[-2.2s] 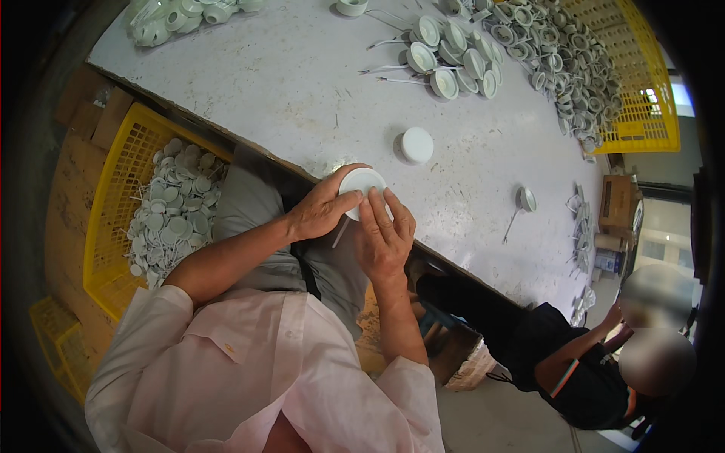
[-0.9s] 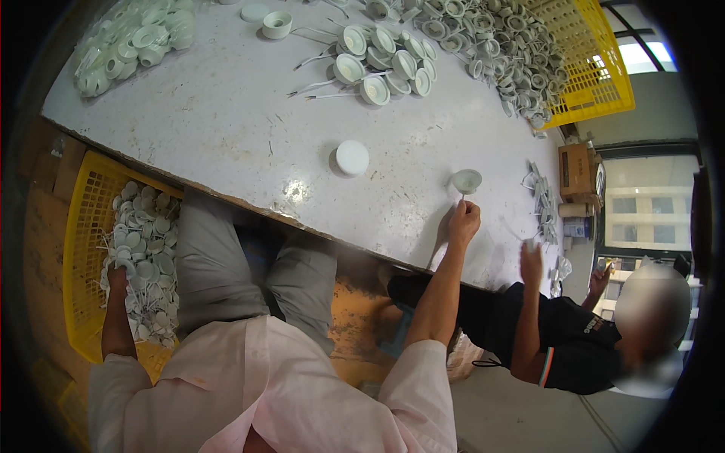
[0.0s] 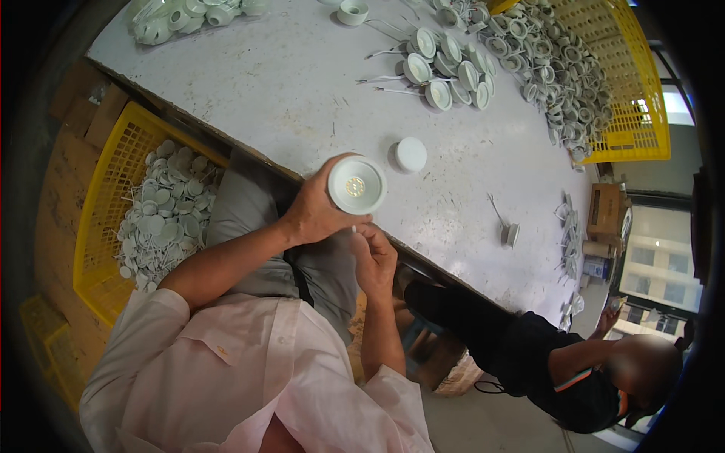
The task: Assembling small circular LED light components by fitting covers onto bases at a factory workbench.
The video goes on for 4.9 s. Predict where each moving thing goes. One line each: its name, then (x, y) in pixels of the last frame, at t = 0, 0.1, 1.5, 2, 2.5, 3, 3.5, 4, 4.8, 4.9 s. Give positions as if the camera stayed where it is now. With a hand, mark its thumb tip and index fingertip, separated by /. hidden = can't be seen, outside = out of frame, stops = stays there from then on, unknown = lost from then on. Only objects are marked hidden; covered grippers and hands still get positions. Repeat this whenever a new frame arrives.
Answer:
round white LED base with wire: (357, 186) (347, 177) (348, 185) (354, 188) (361, 190) (359, 195) (367, 202) (369, 203) (240, 171) (188, 169)
thin white cover disc: hidden hidden (430, 174) (412, 191) (363, 193) (358, 195) (361, 203) (359, 202) (230, 171) (184, 169)
left hand: (369, 219)/(361, 160) (363, 209)/(350, 154) (353, 220)/(347, 168) (355, 217)/(355, 163) (366, 215)/(364, 168) (353, 207)/(361, 172) (354, 213)/(366, 178) (363, 195)/(367, 180) (236, 183)/(232, 147) (189, 175)/(184, 151)
right hand: (355, 236)/(354, 228) (349, 241)/(346, 234) (436, 183)/(435, 182) (418, 193)/(417, 201) (371, 195)/(379, 197) (364, 194)/(378, 201) (365, 201)/(378, 209) (366, 201)/(378, 210) (491, 219)/(512, 226) (506, 229)/(525, 242)

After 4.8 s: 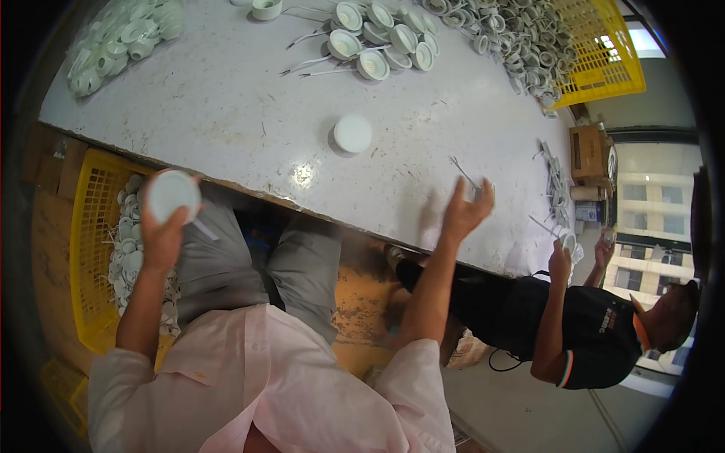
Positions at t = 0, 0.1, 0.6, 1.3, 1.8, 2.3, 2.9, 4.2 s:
round white LED base with wire: (173, 197) (138, 205) hidden hidden hidden hidden hidden hidden
round white LED base with wire: (480, 193) (489, 195) (489, 195) (301, 199) (265, 205) (268, 211) (284, 192) (292, 200)
thin white cover disc: (173, 197) (138, 205) hidden hidden hidden hidden hidden hidden
thin white cover disc: hidden hidden hidden hidden (359, 132) (381, 134) (353, 183) (307, 197)
left hand: (181, 207)/(171, 173) (142, 210)/(135, 187) (122, 262)/(116, 256) (312, 235)/(309, 164) (285, 233)/(282, 174) (286, 242)/(284, 184) (305, 224)/(299, 164) (305, 203)/(307, 171)
right hand: (458, 181)/(483, 183) (479, 187)/(503, 197) (474, 190)/(508, 196) (315, 211)/(366, 169) (366, 141)/(386, 131) (389, 135)/(388, 140) (360, 179)/(362, 180) (313, 193)/(332, 194)

